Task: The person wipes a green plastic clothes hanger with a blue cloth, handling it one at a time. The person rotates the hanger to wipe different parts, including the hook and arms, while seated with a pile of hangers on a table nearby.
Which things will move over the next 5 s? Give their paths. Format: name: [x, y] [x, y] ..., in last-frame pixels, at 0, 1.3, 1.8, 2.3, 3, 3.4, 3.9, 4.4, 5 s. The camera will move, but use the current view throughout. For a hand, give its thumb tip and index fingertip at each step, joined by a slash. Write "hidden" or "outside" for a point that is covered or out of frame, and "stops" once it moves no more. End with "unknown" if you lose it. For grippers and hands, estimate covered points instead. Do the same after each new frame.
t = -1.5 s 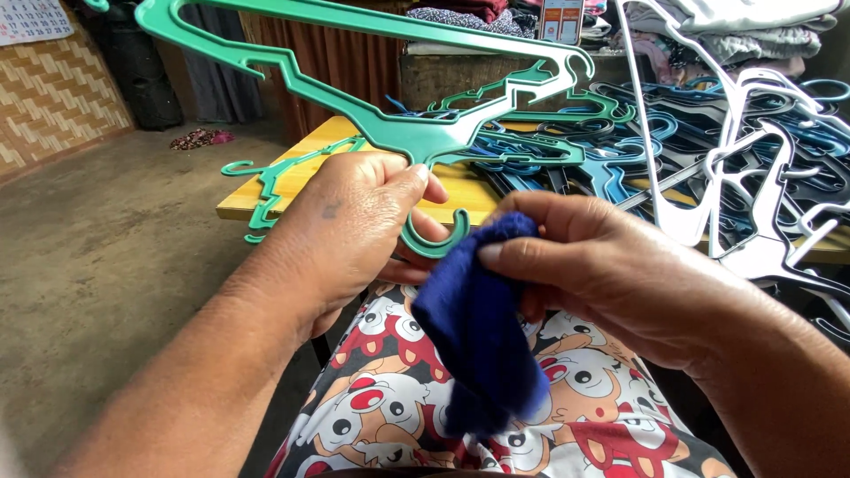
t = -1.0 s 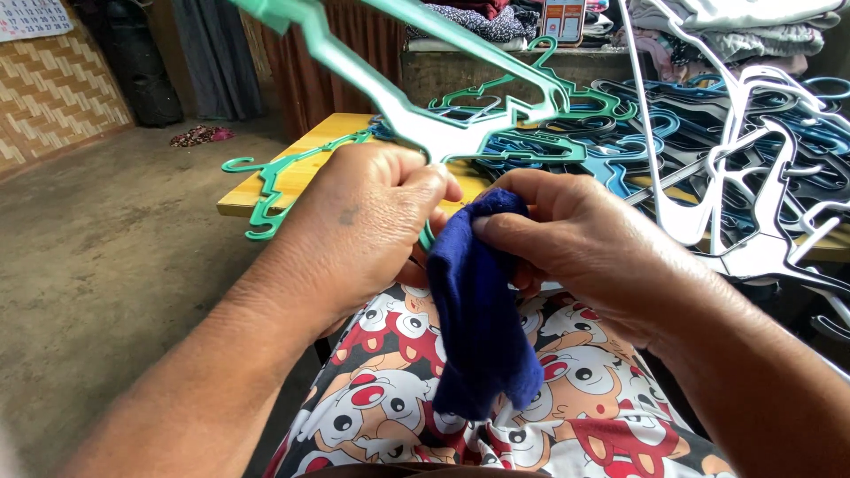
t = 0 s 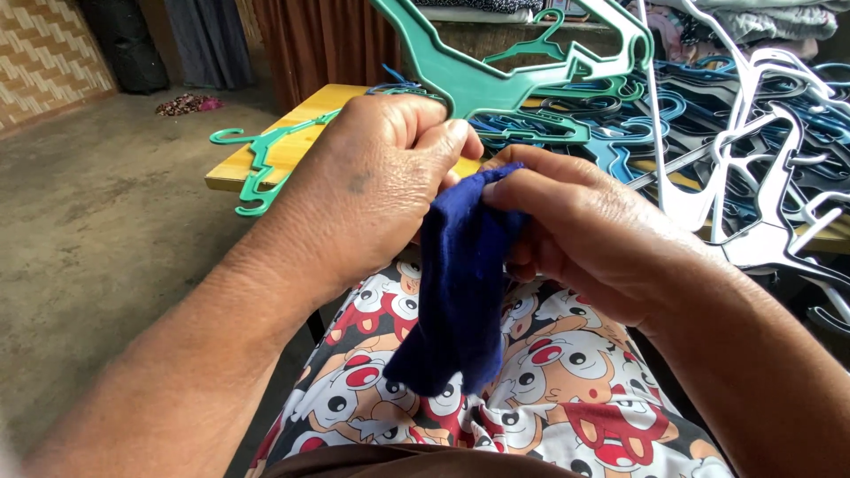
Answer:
green plastic clothes hanger: [473, 88] [388, 114] [448, 114] [455, 109] [445, 109] [422, 116] [447, 113] [439, 120] [427, 125]
blue cloth: [462, 281] [482, 266] [484, 281] [470, 294] [483, 238] [479, 236] [495, 230] [493, 229] [492, 245]
left hand: [464, 128]/[469, 171] [396, 145]/[423, 169] [442, 153]/[461, 190] [442, 153]/[458, 183] [466, 179]/[508, 175] [464, 172]/[507, 178] [478, 182]/[499, 177] [477, 139]/[476, 228] [471, 120]/[494, 221]
right hand: [492, 193]/[478, 200] [512, 177]/[500, 185] [480, 221]/[468, 216] [477, 218]/[459, 216] [469, 157]/[465, 154] [463, 136]/[465, 140] [491, 121]/[482, 130] [488, 123]/[474, 142] [486, 148]/[473, 151]

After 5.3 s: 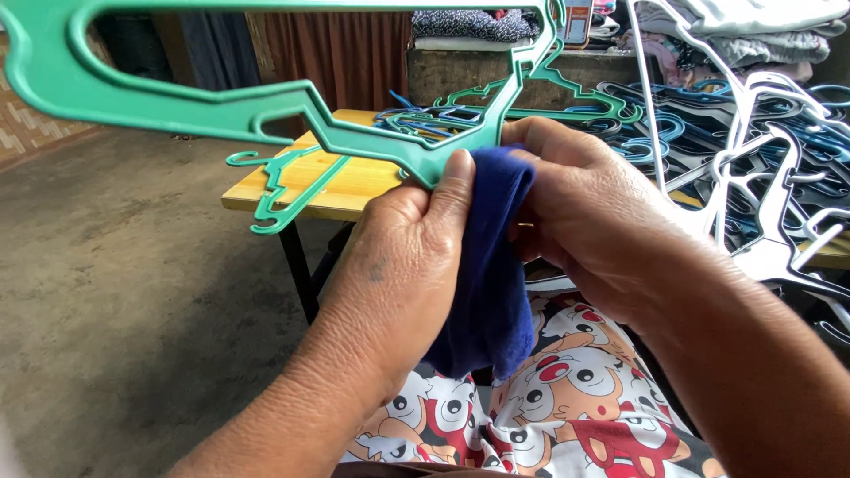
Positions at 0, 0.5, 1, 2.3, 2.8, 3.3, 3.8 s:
green plastic clothes hanger: [428, 157] [377, 148] [430, 140] [458, 161] [450, 163] [432, 171] [431, 188]
blue cloth: [489, 263] [520, 240] [495, 252] [471, 283] [459, 272] [455, 293] [476, 274]
left hand: [464, 156]/[470, 250] [343, 142]/[401, 157] [402, 121]/[441, 189] [436, 176]/[416, 179] [410, 164]/[399, 171] [409, 176]/[406, 175] [422, 159]/[406, 176]
right hand: [483, 168]/[476, 165] [563, 127]/[539, 132] [534, 146]/[476, 117] [469, 174]/[466, 198] [469, 180]/[466, 199] [460, 174]/[462, 206] [492, 163]/[485, 197]

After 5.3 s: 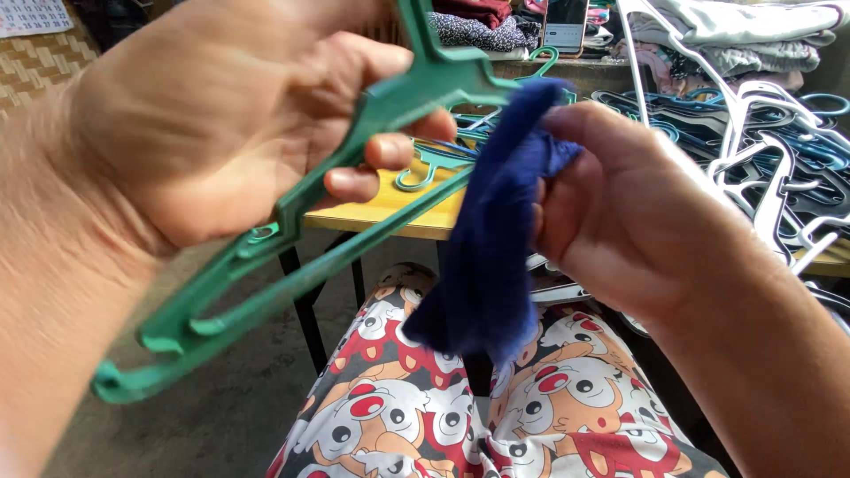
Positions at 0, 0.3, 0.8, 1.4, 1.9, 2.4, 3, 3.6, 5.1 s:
green plastic clothes hanger: [412, 96] [375, 96] [385, 178] [390, 170] [376, 212] [347, 205] [356, 157] [389, 148] [392, 134]
blue cloth: [494, 226] [451, 220] [468, 257] [496, 283] [450, 284] [477, 266] [494, 215] [465, 251] [476, 251]
left hand: outside/[443, 83] [328, 33]/[378, 89] [367, 135]/[410, 153] [354, 125]/[414, 134] [400, 182]/[396, 145] [370, 155]/[364, 118] [376, 161]/[382, 135] [438, 157]/[412, 112] [426, 143]/[418, 102]
right hand: [550, 113]/[526, 136] [480, 125]/[478, 127] [417, 160]/[422, 151] [497, 162]/[467, 147] [516, 168]/[487, 203] [559, 228]/[534, 258] [568, 127]/[529, 122] [460, 145]/[444, 163] [516, 113]/[484, 139]

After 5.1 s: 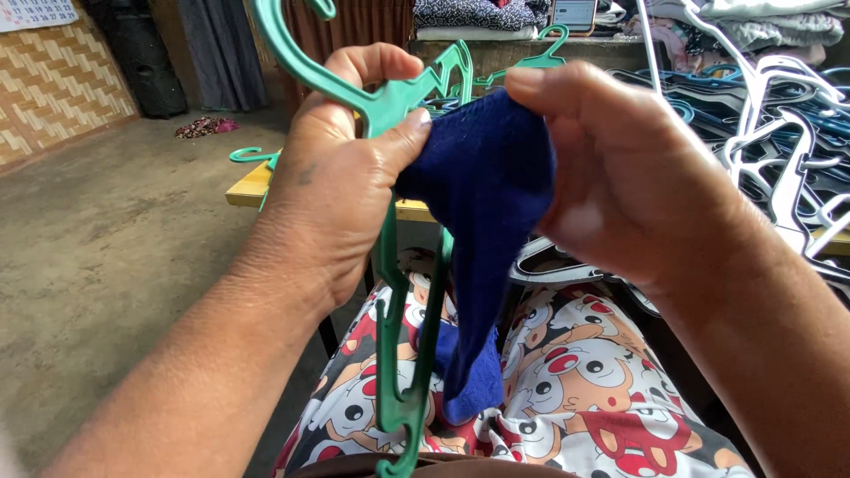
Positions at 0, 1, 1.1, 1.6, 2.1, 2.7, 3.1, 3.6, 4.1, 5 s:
green plastic clothes hanger: [392, 106] [394, 116] [399, 118] [422, 133] [424, 132] [409, 126] [412, 131] [397, 144] [385, 134] [384, 122]
blue cloth: [481, 226] [439, 266] [437, 270] [435, 301] [437, 297] [432, 277] [432, 287] [427, 319] [423, 319] [430, 313]
left hand: [428, 115]/[419, 71] [323, 41]/[406, 45] [330, 50]/[409, 57] [382, 72]/[425, 94] [379, 71]/[425, 99] [353, 69]/[420, 93] [357, 69]/[424, 90] [332, 72]/[412, 87] [316, 64]/[402, 86] [313, 64]/[386, 78]
right hand: [522, 76]/[488, 107] [438, 139]/[411, 168] [427, 150]/[401, 168] [420, 184]/[409, 211] [429, 155]/[411, 199] [433, 142]/[418, 176] [424, 151]/[416, 178] [394, 220]/[387, 246] [385, 211]/[404, 257] [381, 196]/[391, 226]

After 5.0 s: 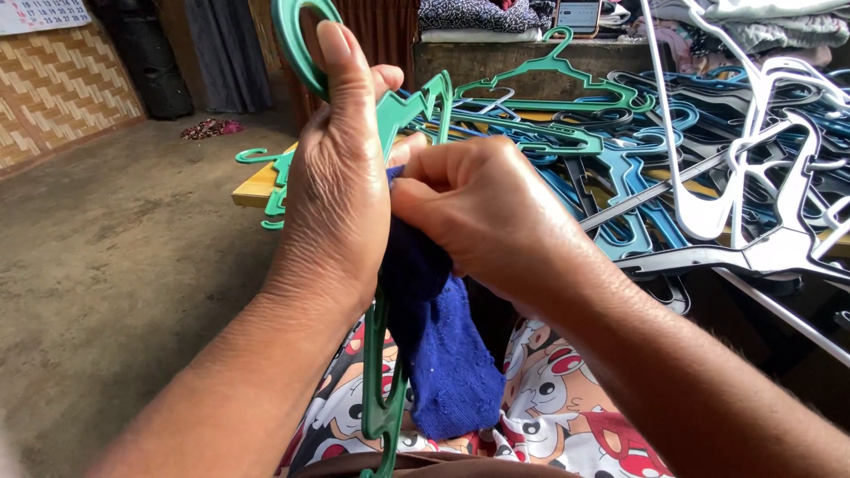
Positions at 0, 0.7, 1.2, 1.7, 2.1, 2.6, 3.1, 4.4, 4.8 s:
green plastic clothes hanger: [392, 117] [398, 123] [407, 128] [427, 123] [433, 121] [424, 103] [371, 93] [347, 63] [369, 73]
blue cloth: [436, 308] [439, 309] [436, 314] [437, 333] [440, 333] [439, 335] [436, 327] [452, 291] [440, 343]
left hand: [323, 56]/[392, 73] [329, 64]/[391, 63] [350, 59]/[424, 87] [387, 57]/[426, 91] [396, 49]/[435, 99] [370, 24]/[436, 53] outside/[394, 38] [354, 72]/[399, 97] [334, 45]/[390, 50]
right hand: [387, 191]/[397, 222] [402, 190]/[397, 222] [396, 198]/[406, 233] [397, 190]/[398, 213] [397, 190]/[388, 218] [395, 210]/[393, 241] [404, 249]/[389, 264] [462, 201]/[429, 187] [425, 229]/[396, 259]

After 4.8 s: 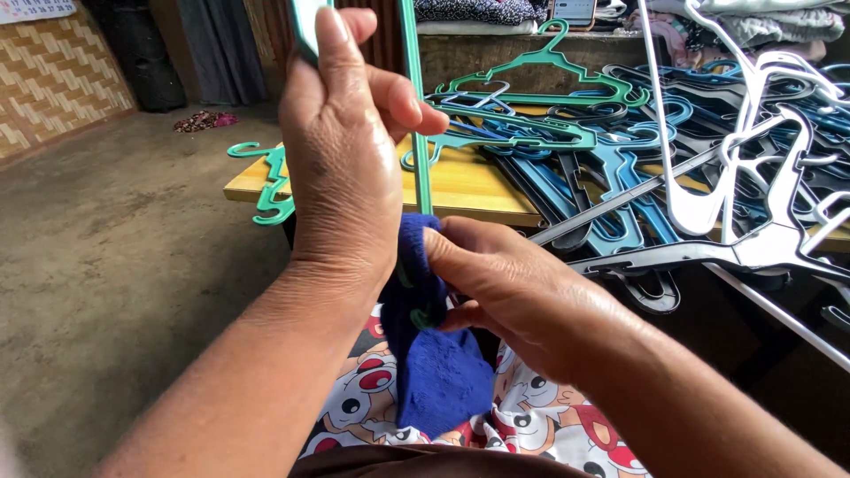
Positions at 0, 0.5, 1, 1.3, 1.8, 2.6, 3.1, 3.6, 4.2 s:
green plastic clothes hanger: [359, 60] [296, 80] [296, 86] [358, 87] [335, 73] [340, 73] [332, 54] [312, 44] [348, 22]
blue cloth: [432, 335] [446, 308] [452, 326] [457, 325] [463, 334] [481, 329] [487, 311] [464, 302] [453, 305]
left hand: [321, 30]/[381, 37] [422, 191]/[438, 202] [433, 216]/[436, 243] [446, 231]/[447, 256] [451, 255]/[428, 273] [461, 262]/[443, 274] [468, 254]/[445, 280] [452, 223]/[430, 266] [454, 219]/[436, 258]
right hand: [417, 220]/[389, 250] [444, 244]/[424, 221] [484, 235]/[460, 236] [482, 248]/[449, 233] [479, 256]/[453, 252] [491, 277]/[462, 250] [523, 241]/[513, 238] [498, 227]/[462, 227] [481, 231]/[448, 229]

